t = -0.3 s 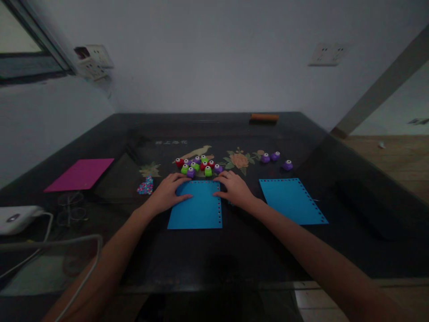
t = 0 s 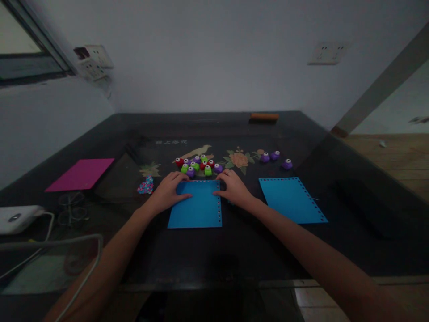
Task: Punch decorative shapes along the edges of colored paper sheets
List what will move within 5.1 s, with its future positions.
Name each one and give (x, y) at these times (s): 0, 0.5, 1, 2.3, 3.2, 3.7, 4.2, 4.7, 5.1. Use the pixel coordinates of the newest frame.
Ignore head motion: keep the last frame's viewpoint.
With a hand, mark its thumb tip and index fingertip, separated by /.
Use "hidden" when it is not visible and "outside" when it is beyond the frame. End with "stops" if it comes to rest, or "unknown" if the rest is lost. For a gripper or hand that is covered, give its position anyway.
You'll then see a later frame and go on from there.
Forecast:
blue paper sheet with punched edges: (196, 203) (195, 201) (196, 196) (241, 184) (245, 185) (250, 179) (250, 178) (250, 175) (251, 171)
left hand: (191, 194)/(190, 182) (186, 181)/(183, 178) (183, 176)/(180, 176) (227, 190)/(221, 200) (225, 190)/(220, 201) (182, 166)/(181, 164) (188, 169)/(183, 166) (185, 171)/(183, 166) (193, 168)/(189, 160)
right hand: (215, 194)/(216, 182) (214, 190)/(221, 190) (215, 186)/(227, 193) (261, 192)/(264, 195) (256, 196)/(268, 201) (260, 191)/(267, 193) (260, 190)/(269, 194) (259, 189)/(263, 191) (259, 187)/(260, 186)

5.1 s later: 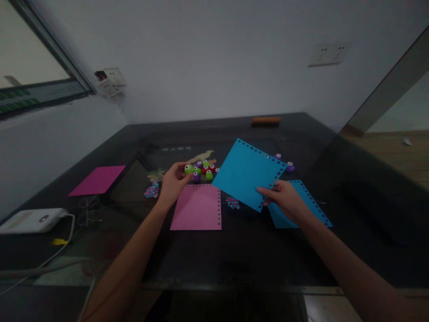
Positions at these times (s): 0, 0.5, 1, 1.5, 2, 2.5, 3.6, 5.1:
blue paper sheet with punched edges: (248, 174) (252, 167) (254, 164) (252, 163) (249, 164) (242, 165) (242, 171) (243, 175)
green craft punch: (189, 169) (219, 190) (229, 197) (234, 204) (235, 205) (235, 202) stops
left hand: (193, 173)/(190, 165) (223, 196)/(223, 185) (231, 199)/(232, 191) (239, 208)/(237, 202) (240, 211)/(237, 202) (239, 203)/(240, 197) stops
right hand: (256, 190)/(258, 189) (257, 188)/(259, 183) (254, 187)/(258, 190) (251, 188)/(254, 197) (247, 190)/(252, 200) (243, 192)/(248, 203) (242, 192)/(246, 199) (242, 194)/(246, 200)

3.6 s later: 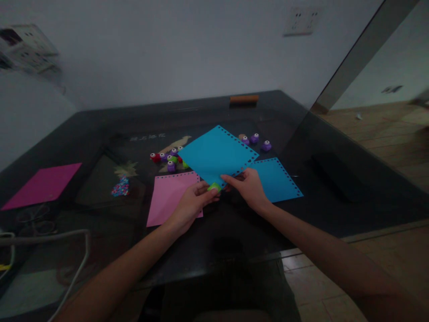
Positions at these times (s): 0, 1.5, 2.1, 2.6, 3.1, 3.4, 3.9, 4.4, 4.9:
blue paper sheet with punched edges: (219, 155) (220, 159) (221, 161) (220, 159) (221, 159) (221, 160) (223, 157) (222, 153) (227, 157)

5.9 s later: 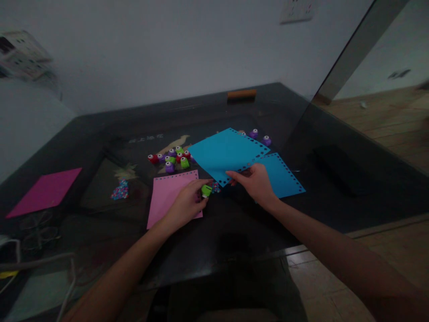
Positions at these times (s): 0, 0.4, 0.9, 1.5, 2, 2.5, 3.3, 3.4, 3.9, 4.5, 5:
blue paper sheet with punched edges: (227, 153) (228, 149) (233, 147) (233, 151) (263, 166) (261, 180) (260, 175) (261, 173) (260, 172) (256, 169) (260, 170)
green craft punch: (206, 191) (202, 187) (195, 177) (186, 173) (211, 128) (249, 129) (250, 137) stops
left hand: (205, 197)/(214, 181) (203, 194)/(209, 179) (198, 180)/(200, 171) (191, 170)/(196, 174) (218, 129)/(218, 130) (251, 133)/(251, 128) (251, 140)/(252, 132) (247, 134)/(248, 127) (231, 167)/(231, 178) (233, 172)/(231, 177) (240, 175)/(237, 182)
right hand: (226, 172)/(231, 181) (231, 167)/(235, 173) (236, 160)/(240, 163) (249, 159)/(254, 169) (280, 170)/(285, 178) (280, 182)/(284, 188) (278, 177)/(287, 185) (279, 176)/(291, 184) (278, 171)/(278, 174) (277, 163)/(282, 172) (280, 161)/(281, 162)

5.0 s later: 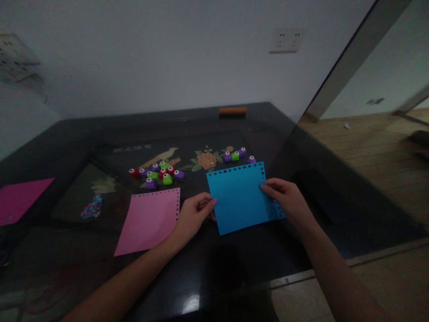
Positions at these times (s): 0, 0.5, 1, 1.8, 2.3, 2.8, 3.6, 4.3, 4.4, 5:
blue paper sheet with punched edges: (239, 197) (252, 191) (259, 194) (252, 198) stops
left hand: (218, 201)/(217, 206) (221, 207)/(228, 218) (225, 213)/(232, 204) (226, 214)/(234, 200) (224, 214)/(234, 200) (224, 214)/(234, 201) (228, 216)/(237, 204) stops
right hand: (260, 187)/(262, 187) (268, 183)/(270, 182) (277, 185)/(279, 182) (267, 188)/(270, 184) (267, 189)/(270, 184) (267, 189)/(270, 183) (270, 187)/(272, 179) (269, 188)/(269, 180) stops

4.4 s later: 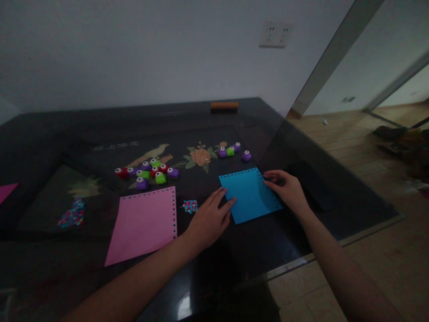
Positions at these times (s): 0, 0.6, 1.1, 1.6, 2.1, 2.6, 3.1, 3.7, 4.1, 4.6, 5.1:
light pink paper sheet with punched edges: (144, 224) (144, 224) (144, 224) (144, 224) (144, 224) (144, 224) (144, 224) (144, 224) (142, 222) (137, 213) (142, 200)
left hand: (227, 212)/(236, 199) (229, 213)/(235, 200) (229, 213)/(235, 200) (231, 214)/(236, 197) (149, 191)/(158, 182) (138, 205)/(140, 190) (145, 214)/(143, 192) (146, 215)/(141, 195) (130, 202)/(131, 186) (118, 193)/(124, 189) (137, 212)/(146, 201)
right hand: (265, 181)/(265, 174) (265, 181)/(265, 177) (265, 181)/(265, 179) (265, 181)/(265, 179) (271, 175)/(270, 172) (177, 193)/(172, 186) (170, 201)/(168, 188) (170, 202)/(171, 191) (170, 200)/(174, 197) (160, 189)/(170, 190) (163, 175)/(172, 175)

